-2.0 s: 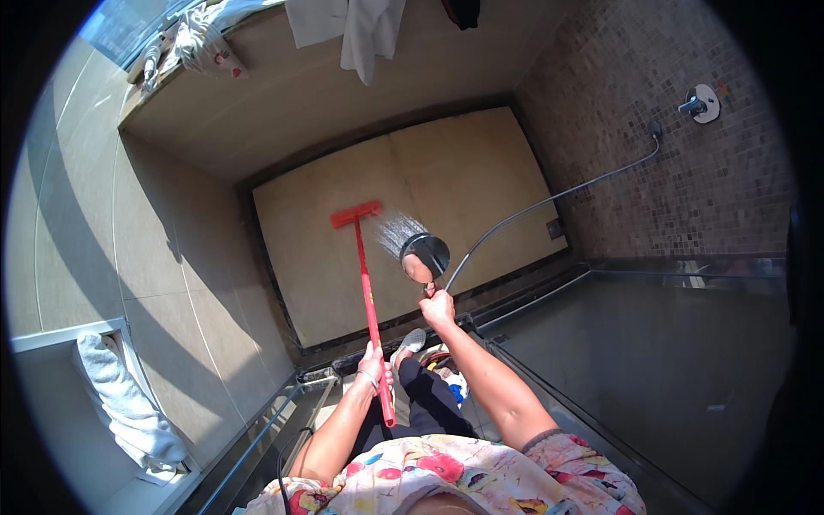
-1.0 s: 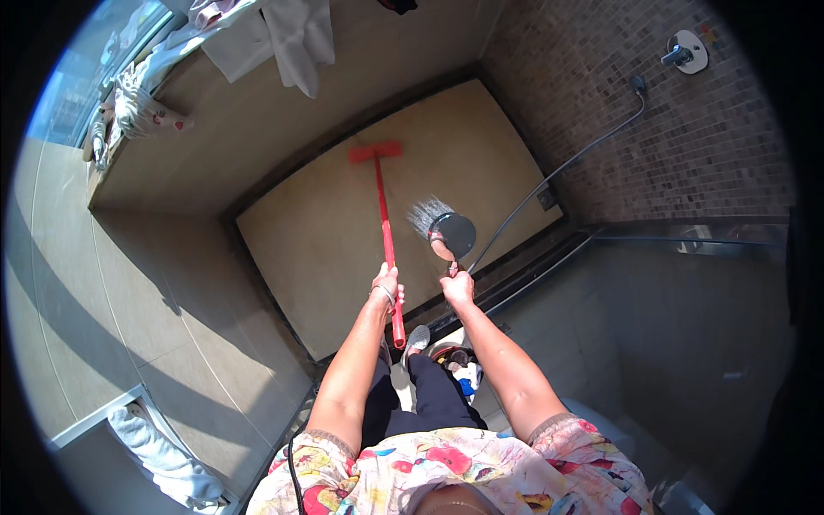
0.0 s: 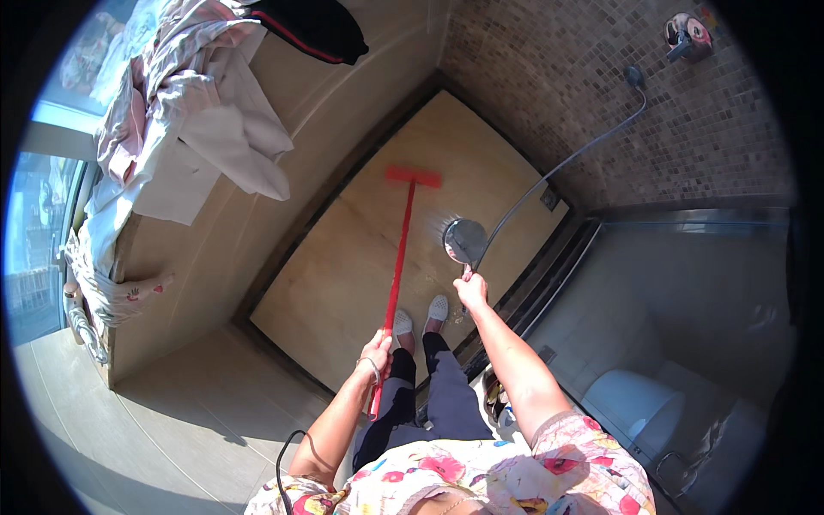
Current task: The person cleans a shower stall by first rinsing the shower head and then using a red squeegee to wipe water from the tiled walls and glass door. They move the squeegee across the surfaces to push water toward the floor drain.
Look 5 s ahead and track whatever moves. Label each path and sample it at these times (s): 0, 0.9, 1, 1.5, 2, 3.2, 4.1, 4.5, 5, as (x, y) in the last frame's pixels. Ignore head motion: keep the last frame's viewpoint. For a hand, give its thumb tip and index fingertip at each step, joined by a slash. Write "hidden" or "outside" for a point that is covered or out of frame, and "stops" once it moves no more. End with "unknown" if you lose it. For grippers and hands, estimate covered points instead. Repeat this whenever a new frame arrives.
red long-handled squeegee brush: (400, 261) (431, 204) (427, 225) (461, 213) (443, 206) (471, 232) (466, 183) (532, 136) (621, 83)
chrome handheld shower head: (466, 245) (494, 220) (502, 216) (518, 209) (530, 218) (528, 234) (542, 201) (591, 180) (642, 149)
flexible metal shower hose: (543, 179) (557, 156) (562, 157) (564, 145) (566, 148) (554, 156) (580, 142) (599, 131) (618, 114)
left hand: (390, 339)/(385, 327) (425, 279)/(424, 271) (416, 307)/(414, 296) (442, 277)/(445, 274) (418, 270)/(422, 272) (425, 295)/(426, 290) (445, 225)/(443, 227) (535, 129)/(539, 134) (623, 90)/(615, 81)
right hand: (457, 283)/(465, 285) (482, 255)/(489, 256) (490, 248)/(495, 251) (499, 237)/(503, 241) (508, 245)/(512, 248) (497, 255)/(500, 260) (510, 223)/(512, 227) (559, 196)/(562, 202) (612, 151)/(616, 156)

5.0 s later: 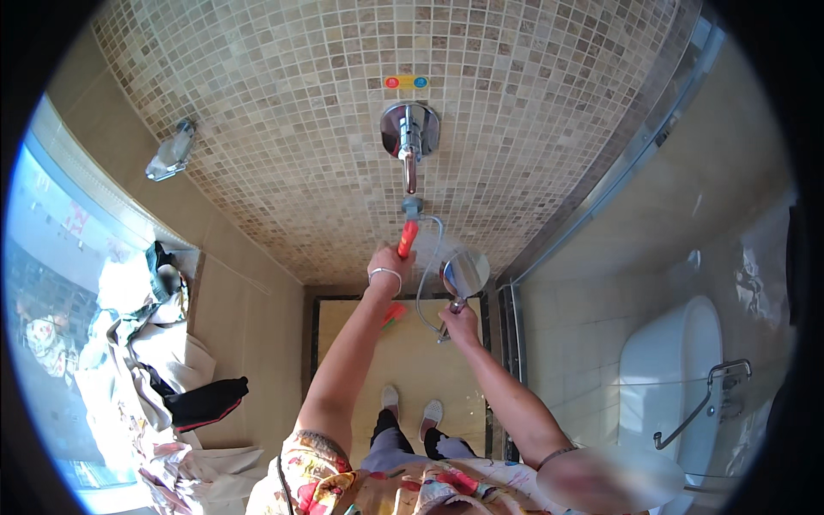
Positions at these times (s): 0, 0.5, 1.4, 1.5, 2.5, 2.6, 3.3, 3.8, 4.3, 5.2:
red long-handled squeegee brush: (402, 257) (402, 238) (394, 316) (387, 316) (458, 325) (471, 317) (509, 281) (535, 264) stops
chrome handheld shower head: (465, 277) (481, 235) (511, 235) (520, 227) (614, 160) (599, 183) (588, 175) (591, 177) (612, 97) (610, 69)
flexible metal shower hose: (425, 273) (428, 281) (432, 285) (431, 288) (459, 267) (454, 257) (452, 270) (446, 237) (474, 273) (582, 354)
left hand: (410, 254)/(401, 249) (416, 193)/(415, 188) (405, 292)/(405, 289) (395, 292)/(396, 289) (494, 304)/(488, 303) (508, 295)/(500, 295) (542, 247)/(532, 233) (552, 208)/(552, 177) (581, 145)/(574, 129) (637, 43)/(633, 39)
right hand: (442, 311)/(448, 311) (448, 269)/(452, 276) (465, 261)/(473, 264) (473, 253)/(482, 258) (559, 168)/(570, 182) (547, 191)/(556, 203) (549, 191)/(562, 196) (553, 186)/(559, 195) (502, 225)/(499, 213) (597, 393)/(590, 394)

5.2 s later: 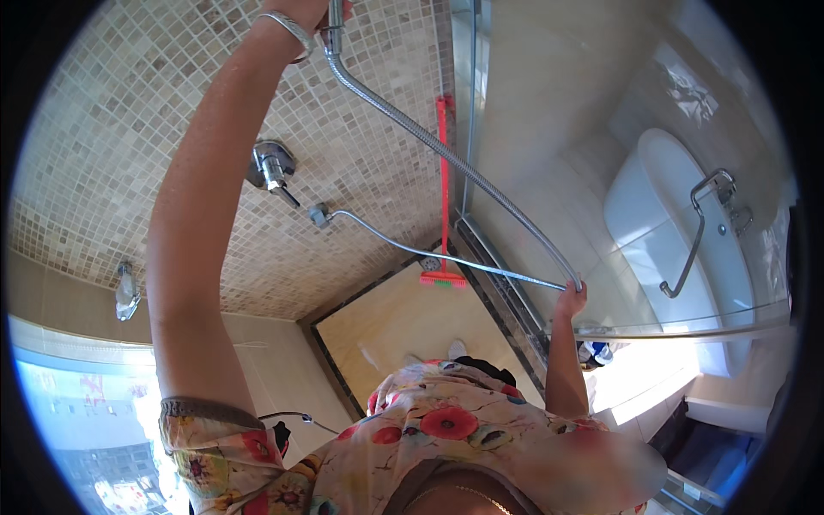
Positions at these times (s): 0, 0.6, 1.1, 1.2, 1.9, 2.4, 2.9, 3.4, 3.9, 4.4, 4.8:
chrome handheld shower head: (335, 15) outside hidden hidden hidden hidden hidden hidden hidden hidden hidden
flexible metal shower hose: (547, 245) (445, 197) (412, 104) (415, 88) (404, 84) (396, 75) (378, 73) (381, 128) (344, 155) stops
right hand: (575, 276)/(570, 280) (469, 251)/(471, 251) (433, 174)/(435, 174) (435, 162)/(436, 162) (423, 161)/(424, 163) (394, 153)/(394, 151) (384, 145)/(385, 144) (396, 176)/(400, 175) (484, 308)/(485, 308) (511, 392)/(511, 393) (504, 394)/(504, 393)

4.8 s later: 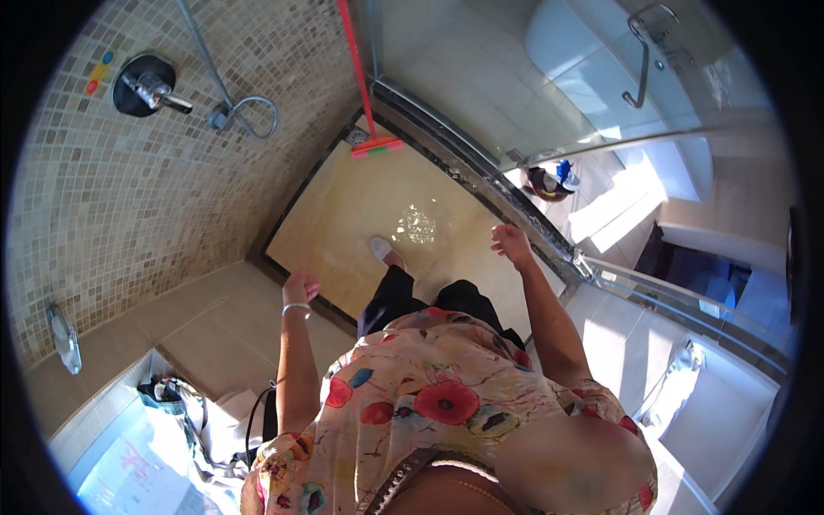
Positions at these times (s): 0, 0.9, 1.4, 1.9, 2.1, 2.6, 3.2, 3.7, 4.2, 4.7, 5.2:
blue cloth: hidden (564, 171) (564, 171) (564, 171) (564, 171) (564, 171) (564, 171) (564, 171) (550, 172) (562, 167) (617, 229)
left hand: (301, 271)/(306, 273) (453, 246)/(448, 244) (461, 225)/(457, 225) (494, 207)/(488, 209) (523, 211)/(517, 213) (491, 211)/(486, 214) (513, 197)/(509, 200) (546, 185)/(541, 188) (547, 179)/(538, 169) (560, 169)/(557, 161) (608, 227)/(605, 219)
right hand: (495, 233)/(494, 233) (525, 374)/(523, 372) (500, 396)/(497, 396) (495, 397)/(492, 395) (494, 397)/(492, 396) (569, 355)/(568, 353) (578, 323)/(577, 321) (588, 261)/(582, 261) (566, 276)/(560, 276) (564, 274)/(558, 274) (615, 230)/(602, 225)

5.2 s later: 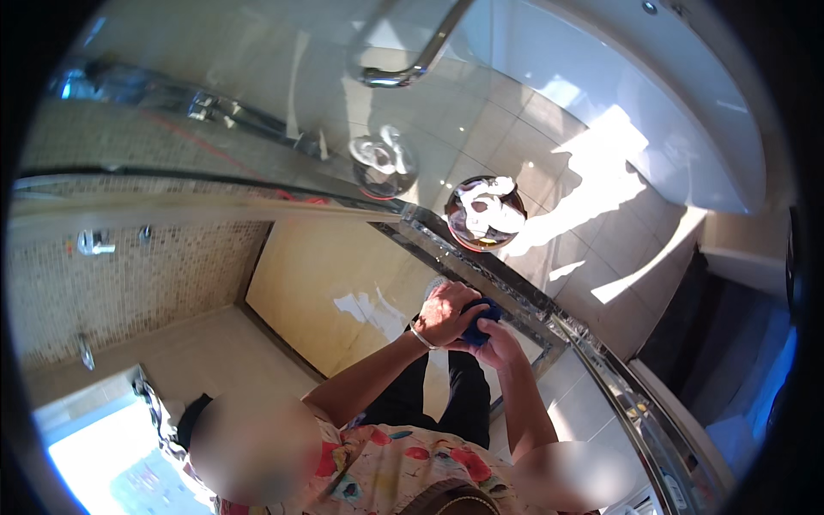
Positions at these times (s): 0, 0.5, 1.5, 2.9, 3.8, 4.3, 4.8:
red long-handled squeegee brush: (207, 191) (207, 191) (207, 191) (189, 165) (243, 219) (268, 230) (256, 232)
blue cloth: (480, 322) (386, 387) hidden (209, 320) (295, 259) (331, 275) (310, 278)
left hand: (481, 312)/(479, 297) (401, 354)/(432, 343) (227, 376)/(231, 370) (206, 318)/(211, 315) (282, 219)/(296, 229) (320, 241)/(325, 248) (307, 246)/(310, 254)
right hand: (480, 323)/(464, 311) (393, 390)/(380, 377) (271, 374)/(273, 366) (208, 161)/(209, 156) (275, 229)/(280, 222) (305, 275)/(317, 277) (285, 277)/(294, 281)

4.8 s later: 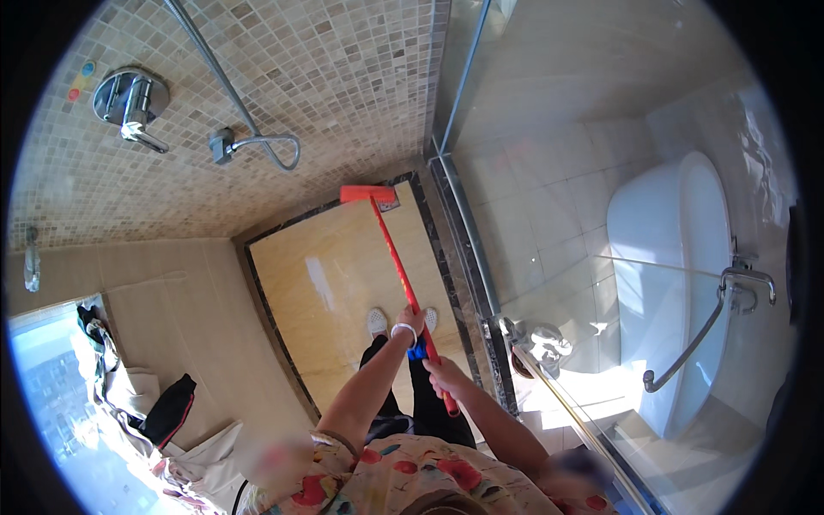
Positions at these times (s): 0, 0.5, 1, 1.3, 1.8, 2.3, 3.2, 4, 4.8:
red long-handled squeegee brush: (403, 279) (392, 273) (393, 285) (391, 273) (390, 282) (384, 273) (374, 248) (356, 248) (335, 274)
blue cloth: (417, 349) (412, 343) (413, 364) (410, 347) (412, 363) (410, 357) (404, 315) (401, 306) (403, 315)
left hand: (427, 312)/(417, 313) (421, 307)/(411, 307) (420, 322)/(409, 321) (419, 312)/(408, 312) (420, 321)/(409, 320) (415, 316)/(403, 314) (412, 280)/(405, 278) (400, 268)/(400, 270) (398, 272)/(399, 275)
right hand: (424, 363)/(431, 371) (418, 359)/(423, 365) (415, 374)/(420, 381) (413, 364)/(418, 372) (416, 373)/(421, 381) (415, 370)/(419, 379) (416, 341)/(412, 352) (396, 312)/(392, 318) (392, 323)/(391, 328)

